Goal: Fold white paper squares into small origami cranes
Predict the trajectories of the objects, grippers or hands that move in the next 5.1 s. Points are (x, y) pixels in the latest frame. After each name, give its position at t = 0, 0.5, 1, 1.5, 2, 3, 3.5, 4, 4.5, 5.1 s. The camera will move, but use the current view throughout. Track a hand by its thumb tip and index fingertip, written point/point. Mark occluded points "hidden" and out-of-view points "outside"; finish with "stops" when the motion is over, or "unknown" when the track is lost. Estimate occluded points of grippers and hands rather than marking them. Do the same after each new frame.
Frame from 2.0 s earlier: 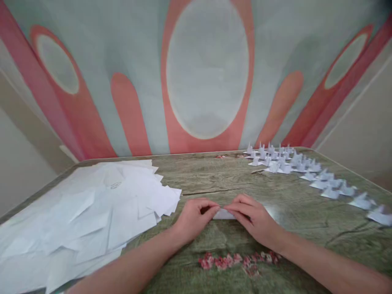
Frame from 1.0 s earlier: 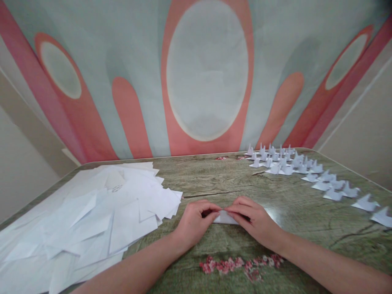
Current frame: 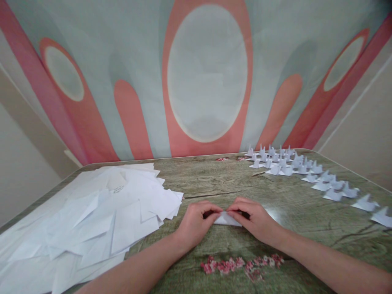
folded white paper square: (226, 220) (226, 221) (230, 220) (229, 219) (227, 219) (226, 219) (221, 208) stops
left hand: (220, 215)/(225, 215) (219, 216)/(224, 213) (232, 244)/(230, 223) (233, 251)/(231, 225) (232, 252)/(230, 228) (226, 245)/(225, 226) (225, 241)/(221, 218) (225, 241)/(221, 218) (220, 237)/(213, 218) (217, 232)/(213, 222)
right hand: (231, 214)/(227, 217) (230, 213)/(230, 219) (229, 213)/(229, 219) (230, 212)/(229, 217) (230, 212)/(229, 217) (231, 213)/(229, 217) (229, 224)/(220, 217) (233, 224)/(226, 217) (241, 221)/(237, 219) (228, 214)/(224, 205)

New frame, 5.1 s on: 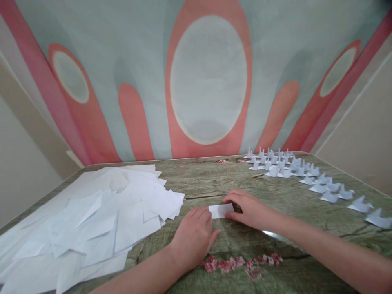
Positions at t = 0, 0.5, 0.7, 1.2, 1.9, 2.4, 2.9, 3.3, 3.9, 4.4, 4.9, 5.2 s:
left hand: (218, 231)/(214, 222) (215, 224)/(217, 208) (219, 224)/(217, 206) (215, 220)/(215, 206) (213, 216)/(214, 205) (213, 214)/(214, 205) (213, 214)/(215, 205) (213, 215)/(215, 205) (213, 215)/(215, 205) (213, 214)/(216, 205) stops
right hand: (229, 214)/(225, 206) (224, 216)/(229, 221) (222, 206)/(221, 219) (228, 209)/(226, 209) (228, 212)/(226, 211) (228, 213)/(227, 210) (229, 214)/(226, 212) (228, 215)/(225, 213) stops

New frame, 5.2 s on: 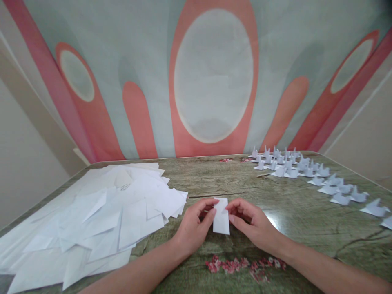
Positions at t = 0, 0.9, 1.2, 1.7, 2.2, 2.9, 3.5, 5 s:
left hand: (216, 212)/(220, 204) (216, 207)/(217, 201) (216, 207)/(217, 201) (219, 211)/(219, 203) (222, 219)/(223, 208) (222, 217)/(221, 208) (222, 215)/(224, 211) (217, 220)/(223, 208)
right hand: (230, 216)/(227, 213) (228, 224)/(226, 213) (229, 223)/(225, 212) (228, 219)/(226, 210) (231, 215)/(228, 210) (231, 214)/(228, 211) (231, 212)/(228, 212) (236, 204)/(232, 203)

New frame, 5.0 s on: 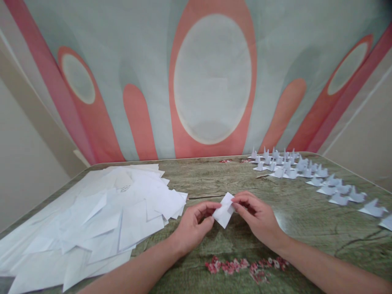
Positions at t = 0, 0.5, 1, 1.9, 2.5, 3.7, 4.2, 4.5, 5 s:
folded white paper square: (224, 211) (222, 209) (220, 213) (222, 217) (220, 209) (221, 218) (218, 219) stops
left hand: (217, 221)/(222, 209) (221, 221)/(222, 203) (222, 222)/(224, 204) (218, 212)/(224, 210) (220, 222)/(221, 201) (215, 218)/(221, 216) (213, 216)/(217, 211) (216, 216)/(218, 213) (218, 217)/(220, 215)
right hand: (235, 205)/(232, 204) (235, 209)/(231, 207) (233, 213)/(230, 212) (233, 209)/(230, 212) (233, 210)/(231, 209) (235, 212)/(228, 211) (229, 217)/(225, 211) stops

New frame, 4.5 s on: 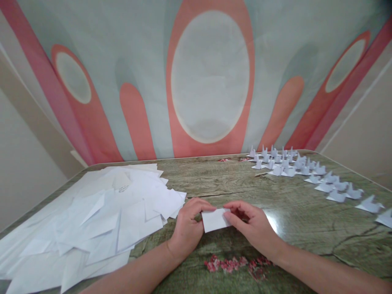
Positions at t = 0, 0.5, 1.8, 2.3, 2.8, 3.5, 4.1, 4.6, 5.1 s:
folded white paper square: (216, 220) (216, 221) (220, 219) (230, 228) (238, 248) (237, 247) (235, 245) (235, 249) (241, 250)
left hand: (214, 215)/(216, 212) (217, 216)/(218, 214) (217, 217)/(227, 210) (241, 257)/(237, 216) (235, 252)/(239, 233) (236, 251)/(240, 237) (235, 248)/(239, 236) (234, 248)/(239, 237) (240, 264)/(240, 235)
right hand: (227, 215)/(224, 211) (225, 215)/(223, 212) (230, 213)/(225, 208) (243, 216)/(237, 217) (250, 238)/(244, 236) (251, 241)/(241, 235) (245, 247)/(241, 242) (247, 241)/(240, 243) (250, 239)/(244, 241)

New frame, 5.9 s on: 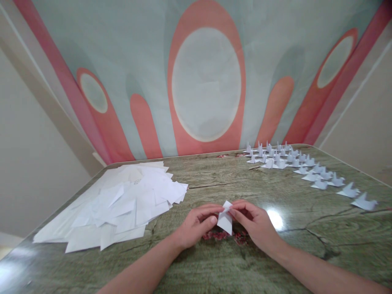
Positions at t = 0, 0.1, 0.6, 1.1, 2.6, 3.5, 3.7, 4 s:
left hand: (219, 220)/(228, 212) (218, 217)/(228, 213) (226, 225)/(225, 219) (223, 221)/(225, 219) (224, 221)/(225, 221) (226, 228)/(224, 215) (228, 233)/(223, 213) (219, 218)/(223, 213)

